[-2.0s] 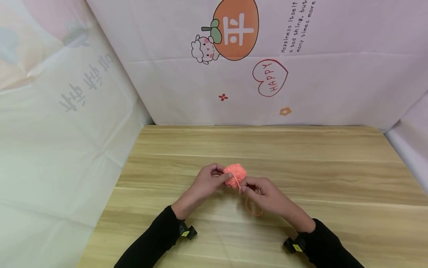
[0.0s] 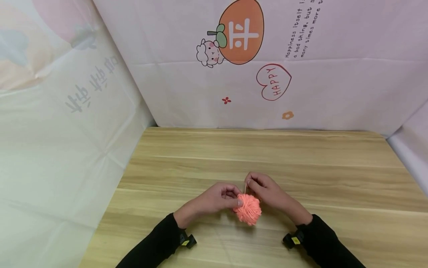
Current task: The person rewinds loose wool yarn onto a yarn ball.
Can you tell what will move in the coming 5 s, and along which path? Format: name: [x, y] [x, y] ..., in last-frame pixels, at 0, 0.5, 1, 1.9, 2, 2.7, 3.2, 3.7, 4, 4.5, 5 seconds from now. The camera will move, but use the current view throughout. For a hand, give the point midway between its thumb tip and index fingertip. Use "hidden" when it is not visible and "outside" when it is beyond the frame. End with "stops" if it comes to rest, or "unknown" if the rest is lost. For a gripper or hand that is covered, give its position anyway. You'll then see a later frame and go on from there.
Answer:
coral pink yarn ball: [247, 209] [245, 208] [242, 202] [238, 179] [238, 178] [244, 185] [245, 205] [241, 206] [240, 201] [237, 187] [236, 176]
left hand: [246, 203] [244, 202] [240, 197] [235, 178] [235, 176] [241, 181] [243, 198] [240, 200] [239, 196] [235, 184] [233, 175]
right hand: [250, 184] [254, 181] [257, 184] [250, 213] [249, 214] [249, 201] [253, 189] [257, 181] [256, 186] [251, 198] [245, 206]

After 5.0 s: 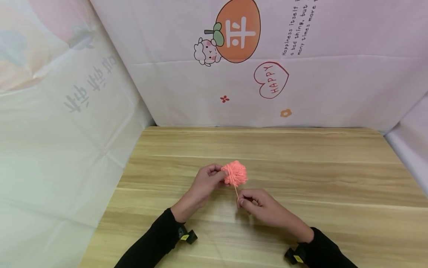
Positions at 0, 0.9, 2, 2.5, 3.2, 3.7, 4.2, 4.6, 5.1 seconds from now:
coral pink yarn ball: [234, 173] [248, 205] [236, 188] [234, 174] [247, 202] [247, 211] [238, 192] [235, 184] [239, 184]
left hand: [231, 173] [245, 197] [234, 185] [232, 173] [245, 194] [244, 204] [237, 188] [233, 180] [237, 180]
right hand: [243, 204] [251, 187] [251, 193] [244, 203] [252, 189] [254, 187] [253, 190] [253, 196] [248, 196]

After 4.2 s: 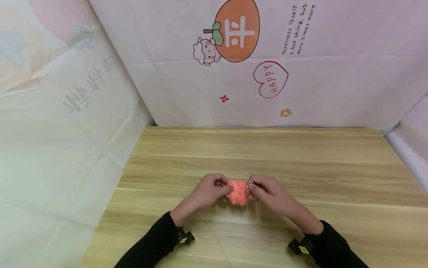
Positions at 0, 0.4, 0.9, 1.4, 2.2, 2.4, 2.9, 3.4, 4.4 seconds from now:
coral pink yarn ball: [237, 192] [234, 184] [238, 184] [247, 201] [242, 220] [240, 213] [235, 192] [231, 181] [235, 179]
left hand: [236, 188] [232, 180] [236, 180] [245, 193] [243, 211] [241, 207] [234, 189] [230, 178] [232, 177]
right hand: [253, 190] [252, 196] [248, 195] [244, 196] [249, 189] [251, 186] [251, 191] [249, 196] [255, 174]

